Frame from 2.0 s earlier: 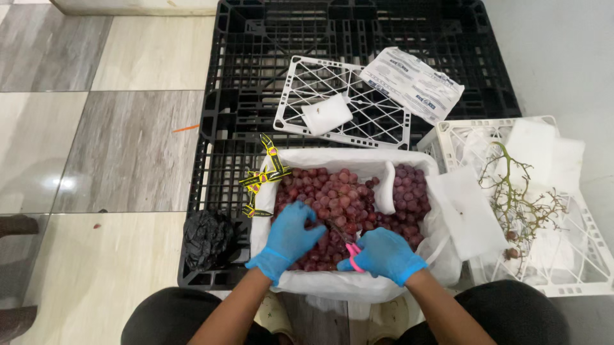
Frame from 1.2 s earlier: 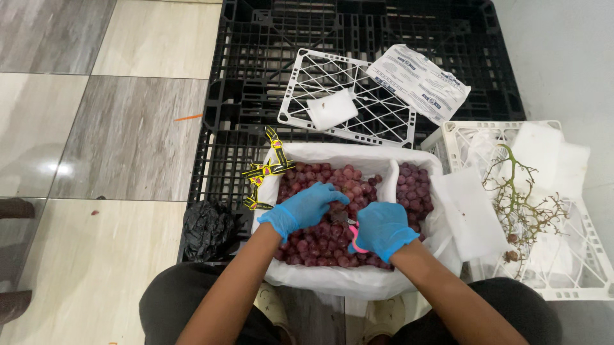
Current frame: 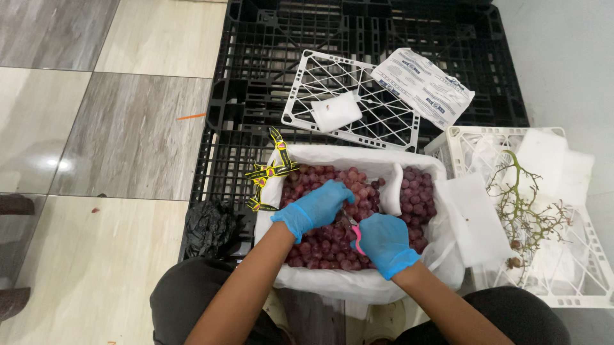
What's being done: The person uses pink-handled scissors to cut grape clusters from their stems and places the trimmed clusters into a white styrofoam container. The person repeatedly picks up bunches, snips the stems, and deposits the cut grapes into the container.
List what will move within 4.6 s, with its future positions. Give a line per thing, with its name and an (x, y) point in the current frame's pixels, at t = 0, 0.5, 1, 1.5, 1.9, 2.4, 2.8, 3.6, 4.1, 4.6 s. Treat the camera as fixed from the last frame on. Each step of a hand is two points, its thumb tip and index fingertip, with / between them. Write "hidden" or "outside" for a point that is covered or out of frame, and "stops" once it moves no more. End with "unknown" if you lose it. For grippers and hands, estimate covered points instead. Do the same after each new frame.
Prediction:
pink-handled scissors: (354, 231) (352, 245) (347, 238) (351, 243) (366, 242) (338, 257) (337, 259) (338, 252) (338, 250) (339, 257)
left hand: (337, 210)/(352, 203) (332, 219)/(332, 207) (332, 223)/(329, 211) (307, 215)/(304, 209) (326, 240)/(332, 223) (316, 233)/(326, 217) (320, 227)/(325, 218) (323, 225)/(326, 218) (324, 224)/(326, 215) (325, 238)/(323, 220)
right hand: (352, 242)/(367, 235) (344, 262)/(350, 270) (339, 239)/(343, 261) (344, 252)/(353, 268) (362, 259)/(370, 265) (333, 254)/(331, 277) (338, 247)/(325, 272) (334, 248)/(331, 270) (334, 242)/(335, 266) (330, 255)/(334, 276)

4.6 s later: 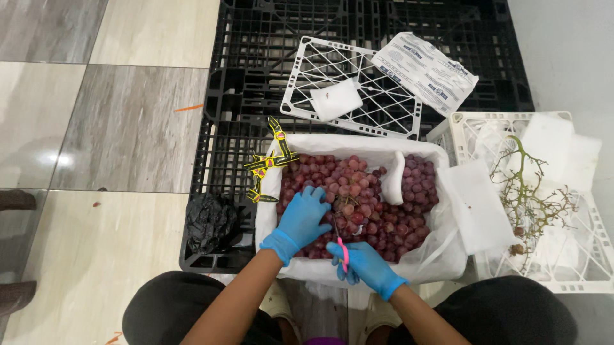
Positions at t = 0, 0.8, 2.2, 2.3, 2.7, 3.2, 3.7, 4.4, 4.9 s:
pink-handled scissors: (342, 246) (328, 235) (326, 231) (326, 231) (335, 240) (339, 237) (343, 230) (333, 227) (323, 225)
left hand: (327, 228)/(325, 210) (314, 202)/(313, 198) (314, 215)/(306, 208) (313, 215)/(305, 208) (311, 220)/(310, 200) (328, 218)/(314, 203) (327, 213)/(324, 202) (321, 205)/(318, 198) (314, 197)/(312, 188)
right hand: (333, 245)/(336, 265) (327, 226)/(316, 248) (317, 229)/(317, 246) (314, 229)/(315, 244) (323, 251)/(340, 260) (327, 246)/(348, 254) (331, 239)/(351, 244) (323, 235)/(331, 247) (311, 232)/(326, 243)

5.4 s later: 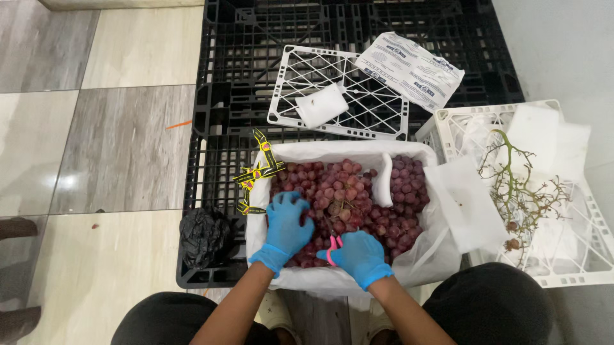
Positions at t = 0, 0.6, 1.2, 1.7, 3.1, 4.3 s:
pink-handled scissors: (333, 243) (330, 233) (375, 223) (353, 245) (328, 240) (345, 242)
left hand: (309, 220)/(307, 208) (325, 221)/(316, 212) (324, 226)/(326, 216) (326, 228)/(322, 219) (307, 222)/(307, 203) (326, 233)/(320, 214)
right hand: (321, 254)/(349, 254) (317, 244)/(343, 245) (362, 237)/(382, 242) (343, 259)/(363, 264) (317, 250)/(330, 260) (335, 257)/(357, 261)

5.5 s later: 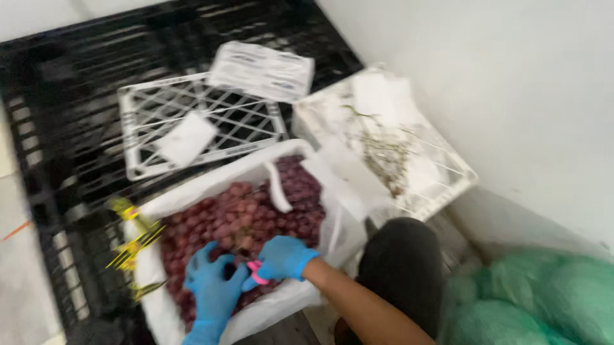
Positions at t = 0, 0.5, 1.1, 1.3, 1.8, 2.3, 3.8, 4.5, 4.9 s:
pink-handled scissors: (254, 268) (246, 271) (253, 268) (276, 260) (274, 265) (275, 263) (296, 251) (287, 259) (285, 262)
left hand: (247, 265)/(238, 257) (231, 269)/(219, 259) (240, 259)/(226, 253) (251, 254)/(237, 251) (261, 252)/(244, 246) (251, 253)/(237, 250) (274, 250)/(261, 246) (264, 253)/(255, 241) (260, 250)/(251, 244)
right hand: (250, 288)/(279, 272) (243, 289)/(267, 274) (246, 294)/(267, 279) (270, 284)/(288, 270) (266, 285)/(289, 278) (271, 282)/(291, 265) (294, 270)/(313, 257) (280, 272)/(299, 277) (275, 271)/(297, 282)

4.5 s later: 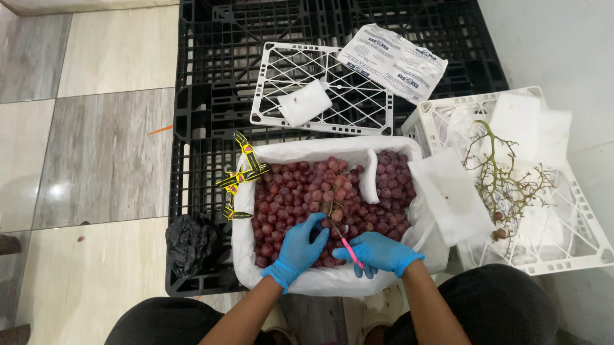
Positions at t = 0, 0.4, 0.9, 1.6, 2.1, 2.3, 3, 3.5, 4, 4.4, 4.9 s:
pink-handled scissors: (346, 245) (343, 247) (348, 239) (350, 242) (341, 239) (348, 240) (345, 239) (360, 245) (357, 244) (343, 240) (370, 230)
left hand: (326, 230)/(322, 216) (324, 226)/(317, 217) (323, 229)/(314, 211) (333, 233)/(324, 220) (327, 232)/(321, 229) (329, 235)/(321, 227) (327, 239)/(319, 225) (336, 232)/(330, 225) (341, 235)/(331, 225) (333, 239)/(325, 231) (344, 225)/(335, 224)
right hand: (337, 254)/(350, 266) (332, 251)/(347, 270) (340, 253)/(358, 262) (344, 252)/(352, 264) (333, 249)/(343, 256) (344, 255)/(358, 260) (341, 255)/(348, 254) (357, 262)/(375, 260) (353, 262)/(371, 262) (337, 257)/(347, 249) (364, 248)/(374, 232)

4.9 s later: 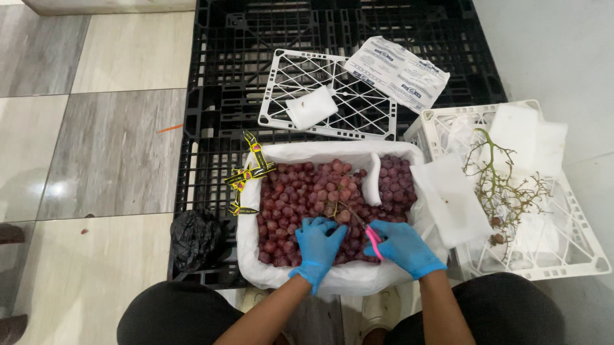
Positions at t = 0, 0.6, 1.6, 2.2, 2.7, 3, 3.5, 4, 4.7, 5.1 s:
pink-handled scissors: (370, 234) (365, 215) (377, 228) (483, 168) (362, 240) (342, 250) (333, 242) (345, 240) (339, 227) (333, 225)
left hand: (345, 228)/(336, 227) (336, 221)/(339, 221) (336, 216)/(338, 218) (332, 224)/(330, 224) (320, 220)/(322, 219) (317, 224)/(320, 224) (315, 223)/(317, 227) (318, 218)/(327, 200) (322, 209)/(316, 196) (322, 213)/(313, 202)
right hand: (364, 251)/(374, 236) (349, 225)/(359, 218) (365, 240)/(370, 230) (470, 178)/(470, 164) (356, 258)/(367, 258) (333, 263)/(347, 271) (323, 255)/(342, 254) (334, 251)/(348, 259) (328, 233)/(343, 248) (319, 228)/(339, 243)

